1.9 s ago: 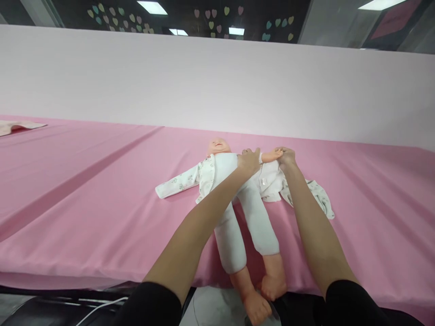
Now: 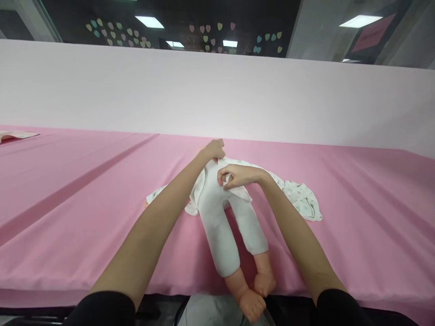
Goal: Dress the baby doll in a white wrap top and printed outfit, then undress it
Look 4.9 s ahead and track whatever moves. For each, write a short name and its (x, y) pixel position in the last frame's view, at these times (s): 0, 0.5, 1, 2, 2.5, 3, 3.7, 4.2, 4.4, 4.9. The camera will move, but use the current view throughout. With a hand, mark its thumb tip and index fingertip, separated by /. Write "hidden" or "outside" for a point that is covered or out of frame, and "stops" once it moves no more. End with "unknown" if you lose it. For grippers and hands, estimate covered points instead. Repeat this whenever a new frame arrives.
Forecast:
baby doll: (223, 196) (223, 196) (223, 196) (223, 196) (223, 195) (222, 186) (211, 262) stops
white wrap top: (212, 177) (216, 173) (207, 176) (211, 179) (215, 178) (216, 170) (154, 179) stops
printed baby pants: (304, 200) (304, 200) (304, 200) (304, 200) (304, 200) (304, 200) (300, 198) (293, 163) (287, 159) (234, 135)
left hand: (222, 159)/(223, 147) (227, 176)/(225, 169) (224, 171)/(236, 158) (224, 166)/(233, 160) (210, 174)/(198, 167) (222, 176)/(209, 155) (232, 180)/(233, 159) (253, 184)/(257, 139) (265, 171)/(261, 81) (242, 141)/(244, 96)
right hand: (227, 190)/(223, 188) (226, 172)/(230, 177) (228, 168)/(229, 166) (232, 168)/(234, 173) (229, 169)/(234, 181) (227, 166)/(233, 161) (282, 203)/(280, 195) (315, 153)/(298, 140) (286, 162)/(264, 142) (230, 127)/(233, 128)

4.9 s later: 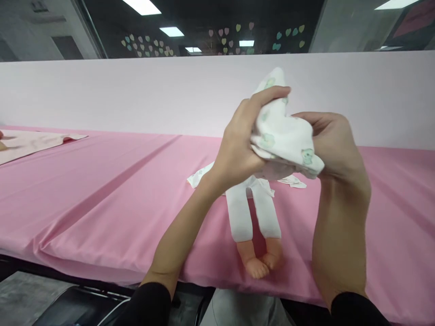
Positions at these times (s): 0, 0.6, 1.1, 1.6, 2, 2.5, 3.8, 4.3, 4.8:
printed baby pants: (284, 134) (287, 182) (264, 188) (270, 179) (268, 197) (265, 196) (271, 166) (289, 172) (292, 167)
left hand: (293, 140)/(298, 96) (311, 154)/(307, 113) (264, 140)/(250, 140) (238, 127)/(227, 129) (272, 129)/(261, 137) (259, 155)/(253, 155) (253, 133)/(253, 138) (277, 163)/(276, 147) (271, 148)/(277, 143)
right hand: (276, 127)/(274, 127) (310, 108)/(309, 109) (266, 141)/(275, 142) (312, 120)/(330, 136) (250, 151)/(251, 144) (263, 170)/(269, 164) (266, 135)/(263, 134) (278, 131)/(273, 130) (299, 123)/(295, 125)

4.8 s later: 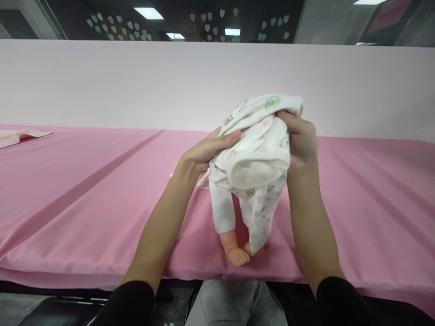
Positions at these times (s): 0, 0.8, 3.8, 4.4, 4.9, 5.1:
baby doll: (224, 204) (224, 204) (234, 195) (237, 190) stops
printed baby pants: (260, 156) (264, 171) (235, 196) (241, 194) (239, 197) (247, 206)
left hand: (243, 137)/(252, 133) (239, 151)/(247, 153) (210, 165)/(219, 166) (221, 188)/(221, 166) (211, 192)/(214, 175) (203, 171)/(208, 157)
right hand: (269, 111)/(267, 114) (252, 129)/(261, 129) (214, 173)/(221, 172) (220, 167)/(232, 163) (227, 167)/(230, 166) (213, 193)/(210, 190)

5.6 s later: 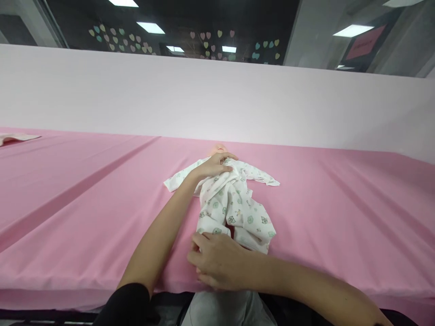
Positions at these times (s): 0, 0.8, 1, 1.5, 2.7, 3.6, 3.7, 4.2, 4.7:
left hand: (233, 169)/(240, 159) (245, 176)/(259, 173) (244, 183)/(248, 172) (249, 184)/(255, 178) (248, 191)/(243, 182) (246, 173)/(238, 173) (246, 168)/(244, 169) (236, 180)/(232, 180) (249, 180)/(249, 177)
right hand: (198, 272)/(199, 265) (243, 185)/(242, 182) (247, 181)/(241, 181) (252, 182)/(251, 180) (252, 175)/(247, 175) (243, 189)/(239, 185) (241, 194)/(239, 185) (238, 203)/(235, 190) (246, 181)/(244, 175)

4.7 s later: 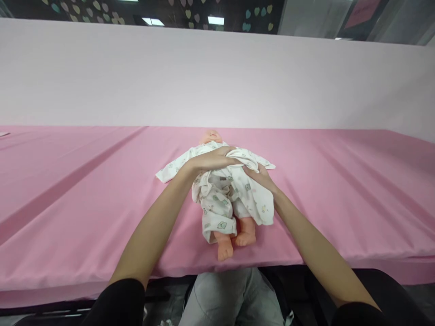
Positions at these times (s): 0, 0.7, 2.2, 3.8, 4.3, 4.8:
printed baby pants: (232, 190) (231, 190) (229, 186) (234, 198) (233, 200) (225, 208)
left hand: (243, 164)/(244, 161) (240, 170)/(235, 170) (242, 166)/(241, 159) unknown
right hand: (241, 166)/(238, 160) (242, 169)/(238, 164) (245, 167)/(241, 165) (245, 187)/(247, 187) (242, 186)/(242, 179) (244, 210)/(233, 195)

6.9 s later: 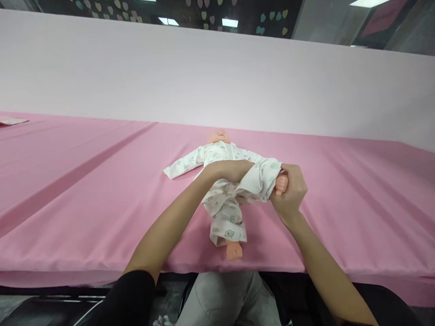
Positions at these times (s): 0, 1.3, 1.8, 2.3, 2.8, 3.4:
left hand: (252, 181)/(260, 183) (267, 185)/(283, 179) (267, 178)/(269, 168) (233, 153)/(241, 145) (225, 151)/(227, 152) (219, 153)/(219, 154)
right hand: (276, 178)/(274, 171) (261, 205)/(270, 195) (257, 220)/(264, 195) (266, 228)/(264, 223) (274, 209)/(260, 202) (228, 149)/(226, 146)

